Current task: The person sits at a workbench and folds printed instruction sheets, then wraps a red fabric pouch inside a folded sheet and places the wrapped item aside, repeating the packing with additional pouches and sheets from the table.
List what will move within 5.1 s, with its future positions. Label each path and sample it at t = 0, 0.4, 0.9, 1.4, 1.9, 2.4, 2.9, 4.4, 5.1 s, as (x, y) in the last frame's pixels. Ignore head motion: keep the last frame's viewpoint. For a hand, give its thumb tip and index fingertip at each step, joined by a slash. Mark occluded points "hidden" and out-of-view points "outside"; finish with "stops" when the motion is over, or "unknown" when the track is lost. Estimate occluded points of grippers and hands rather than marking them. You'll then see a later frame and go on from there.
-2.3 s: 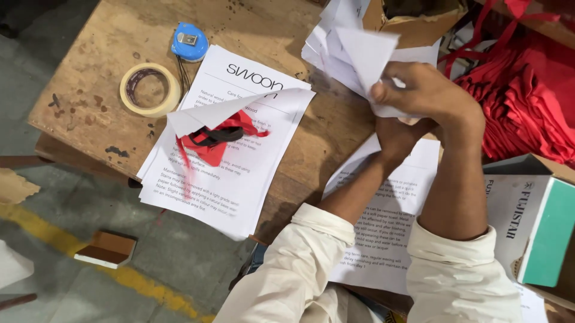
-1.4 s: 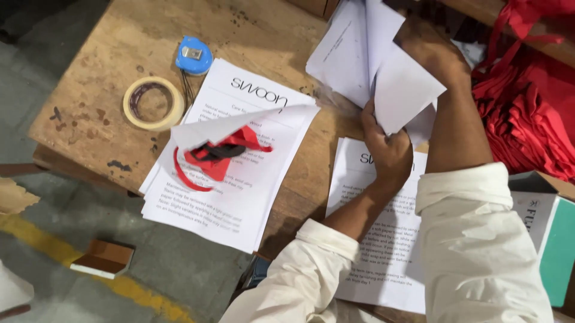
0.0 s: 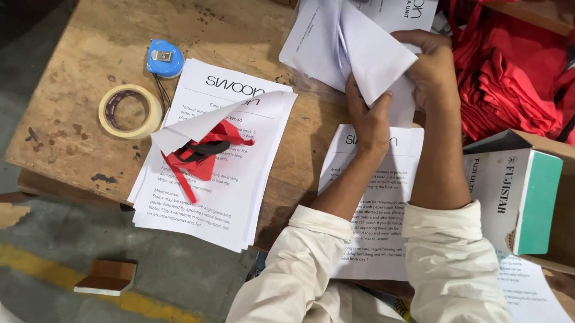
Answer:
Swoon media unit instruction sheet: (402, 45) (406, 57) (453, 100) (400, 208) (397, 207) (399, 209) (400, 208) (403, 205) (395, 197)
stack of white instruction sheets: (350, 45) (321, 43) (348, 66) stops
left hand: (384, 94)/(359, 68) (357, 84)/(351, 66) (322, 86)/(347, 61) (370, 74)/(379, 59) (387, 136)/(395, 121) (383, 137)/(394, 123) (385, 142)/(396, 127) (380, 144)/(392, 130) (379, 142)/(389, 127)
right hand: (392, 57)/(391, 36) (422, 59)/(421, 38) (460, 107)/(473, 84) (407, 212)/(405, 191) (416, 214)/(415, 187) (416, 213)/(413, 182) (413, 213)/(408, 180) (419, 203)/(432, 176) (429, 203)/(430, 176)

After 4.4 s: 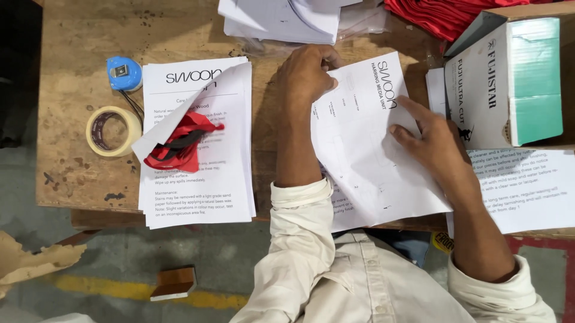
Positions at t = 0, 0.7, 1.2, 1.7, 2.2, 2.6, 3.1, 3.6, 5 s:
Swoon media unit instruction sheet: (377, 139) (369, 134) (370, 134) (373, 135) (370, 133) (363, 137) (374, 147) (367, 141) (361, 150)
left hand: (335, 87)/(340, 67) (333, 85)/(337, 66) (334, 85)/(337, 67) (335, 81)/(338, 62) (329, 95)/(323, 53) (311, 86)/(291, 65) (312, 135)/(310, 127) (308, 134)/(302, 123) (315, 125)/(324, 112)
right hand: (390, 131)/(398, 98) (406, 128)/(396, 100) (409, 127)/(396, 99) (323, 163)/(316, 127) (305, 174)/(311, 133) (326, 151)/(326, 125) (355, 138)/(381, 98) (395, 112)/(416, 84) (403, 157)/(408, 137)

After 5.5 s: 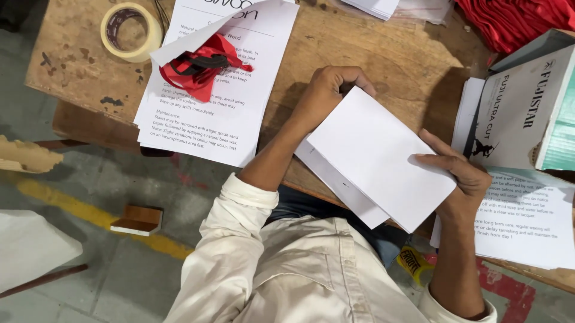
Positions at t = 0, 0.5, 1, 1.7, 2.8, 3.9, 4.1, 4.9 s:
Swoon media unit instruction sheet: (379, 157) (385, 134) (370, 138) (377, 135) (376, 140) (373, 145) (375, 147) (383, 152)
left hand: (370, 98)/(372, 93) (335, 112)/(333, 88) (324, 108)/(328, 83) (327, 108)/(335, 88) (332, 107)/(342, 88) (330, 119)/(342, 99) (329, 118)/(341, 97) (356, 94)/(367, 53)
right hand: (419, 165)/(423, 156) (433, 151)/(436, 145) (402, 168)/(399, 150) (416, 182)/(394, 158) (380, 144)/(396, 109) (401, 161)/(414, 126) (404, 194)/(414, 172) (405, 159)/(391, 153)

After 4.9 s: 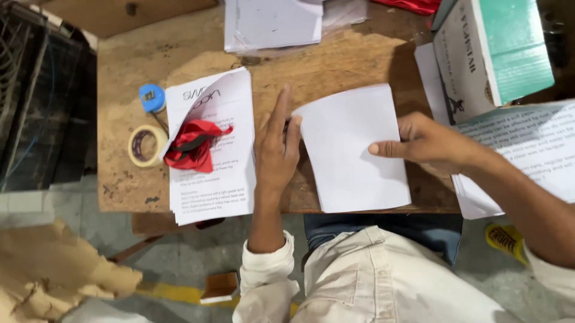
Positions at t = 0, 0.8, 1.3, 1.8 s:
Swoon media unit instruction sheet: (354, 148) (370, 113) (371, 113) (371, 118)
left hand: (298, 117)/(284, 86) (382, 161)/(349, 129) (384, 164)/(346, 124) (373, 158)/(364, 130)
right hand: (374, 146)/(365, 145) (417, 134)/(387, 115) (428, 142)/(378, 127) (427, 142)/(372, 131)

